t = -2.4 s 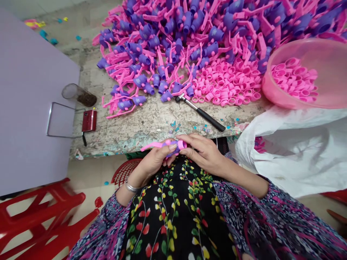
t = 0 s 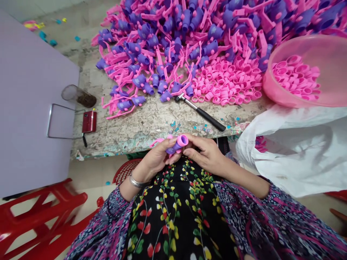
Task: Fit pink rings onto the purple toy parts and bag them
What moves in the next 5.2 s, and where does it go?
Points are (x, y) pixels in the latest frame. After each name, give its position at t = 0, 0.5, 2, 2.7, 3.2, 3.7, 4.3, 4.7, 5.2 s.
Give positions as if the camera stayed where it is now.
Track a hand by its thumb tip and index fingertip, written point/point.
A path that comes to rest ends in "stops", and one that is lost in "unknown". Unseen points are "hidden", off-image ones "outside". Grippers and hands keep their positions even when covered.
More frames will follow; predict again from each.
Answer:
purple toy part with pink handles and ring: (175, 147) (174, 148) (178, 150) (178, 148) (189, 153) (193, 152) (193, 156) (187, 149) (174, 144)
left hand: (176, 138)/(178, 152) (178, 138)/(177, 157) (176, 131)/(184, 155) (176, 131)/(183, 155) (189, 136)/(188, 154) (189, 135)/(189, 148) (189, 141)/(197, 144) (185, 137)/(187, 146) (176, 133)/(175, 142)
right hand: (183, 153)/(176, 137) (190, 145)/(175, 144) (198, 128)/(183, 137) (198, 133)/(184, 138) (200, 119)/(180, 130) (201, 121)/(181, 130) (198, 129)/(186, 131) (196, 117)/(180, 128) (206, 127)/(205, 122)

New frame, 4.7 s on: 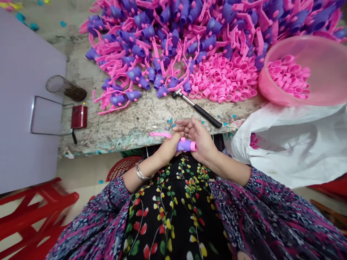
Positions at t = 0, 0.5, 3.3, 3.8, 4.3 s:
purple toy part with pink handles and ring: (184, 145) (171, 140) (144, 110) (146, 109) (147, 113)
small hammer with black handle: (197, 108) (194, 107) (216, 86) (177, 115) (198, 99)
left hand: (182, 133)/(184, 142) (173, 130)/(171, 138) (140, 103)/(142, 112) (141, 103)/(143, 109) (144, 106)/(147, 117)
right hand: (193, 113)/(177, 124) (203, 123)/(201, 119) (209, 122)/(207, 104) (194, 132)/(189, 119) (206, 122)/(202, 108)

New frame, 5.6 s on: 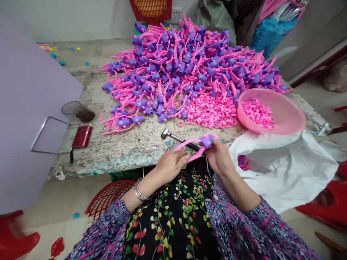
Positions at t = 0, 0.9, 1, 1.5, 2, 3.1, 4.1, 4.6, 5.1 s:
purple toy part with pink handles: (163, 118) (163, 118) (163, 118) (163, 118) (163, 118) (164, 116) (167, 144) (175, 150) (167, 162)
left hand: (190, 156)/(186, 163) (169, 145)/(171, 151) (169, 146)/(170, 151) (169, 146)/(171, 151) (168, 146)/(171, 152) (168, 149)/(168, 154) (172, 150)/(168, 139) (172, 157)/(171, 144) (166, 151)/(174, 155)
right hand: (213, 136)/(210, 138) (231, 147)/(230, 144) (207, 151)/(204, 149) (199, 152)/(197, 149) (196, 151)/(195, 149) (171, 121)/(173, 123) (172, 156)/(170, 158) (174, 151)/(174, 145) (171, 165)/(164, 160)

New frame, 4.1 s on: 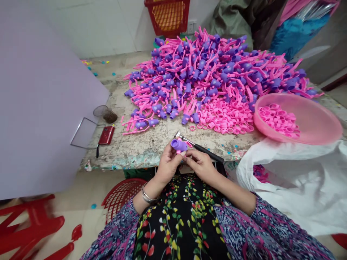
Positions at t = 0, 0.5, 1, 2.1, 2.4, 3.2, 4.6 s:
purple toy part with pink handles: (179, 146) (186, 152) (179, 162) (176, 157) (174, 157) (168, 150) (170, 159)
pink plastic ring: (192, 128) (192, 128) (192, 128) (192, 128) (192, 129) (184, 152) (192, 158)
left hand: (184, 151)/(180, 141) (184, 159)/(183, 146) (178, 152)/(185, 157) (172, 150)/(177, 170) (169, 149)/(178, 167) (183, 153)/(180, 147) (187, 166)/(186, 160)
right hand: (184, 157)/(182, 159) (186, 153)/(186, 148) (183, 166)/(176, 160) (186, 149)/(182, 143) (195, 133)/(191, 129) (185, 157)/(183, 150) (194, 163)/(192, 156)

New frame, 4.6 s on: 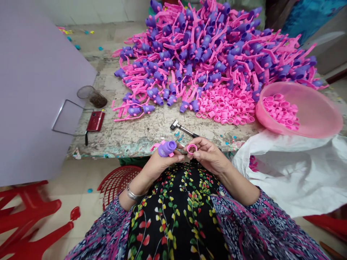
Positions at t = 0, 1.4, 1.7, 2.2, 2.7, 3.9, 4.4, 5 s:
purple toy part with pink handles: (166, 149) (178, 157) (180, 157) (180, 155) (178, 155) (180, 159) stops
pink plastic ring: (191, 149) (195, 152) (193, 152) (191, 152) (190, 154) (191, 155) stops
left hand: (185, 157)/(184, 150) (176, 149)/(187, 162) (179, 152)/(187, 164) (181, 151)/(185, 167) (183, 151)/(182, 170) (181, 150)/(182, 169) (184, 150)/(184, 164) (185, 150)/(184, 165)
right hand: (193, 155)/(191, 146) (199, 155)/(192, 145) (195, 157)/(191, 146) (192, 157)/(190, 147) (189, 157)/(187, 151) (186, 160)/(183, 151) (186, 162)/(183, 155) (188, 163)/(183, 155)

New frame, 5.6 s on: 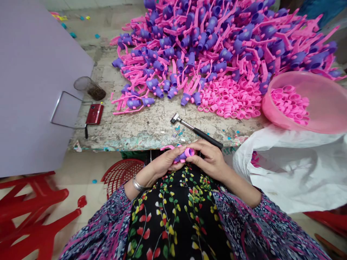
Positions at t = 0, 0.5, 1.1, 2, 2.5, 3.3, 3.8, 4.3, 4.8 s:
purple toy part with pink handles: (181, 156) (180, 154) (180, 155) (181, 156) (181, 156) (180, 154) (180, 150) (178, 148) (177, 149)
left hand: (185, 146)/(183, 161) (182, 144)/(183, 159) (184, 145)/(184, 160) (185, 147)/(182, 162) (187, 147)/(183, 162) (188, 148)/(182, 161) (181, 145)/(180, 154) (182, 145)/(178, 149) (184, 147)/(173, 146)
right hand: (188, 158)/(183, 150) (186, 156)/(184, 145) (187, 157)/(184, 147) (188, 160)/(184, 151) (189, 160)/(184, 151) (193, 157)/(183, 145) (191, 155)/(183, 142) (190, 151)/(181, 141) (188, 152)/(179, 142)

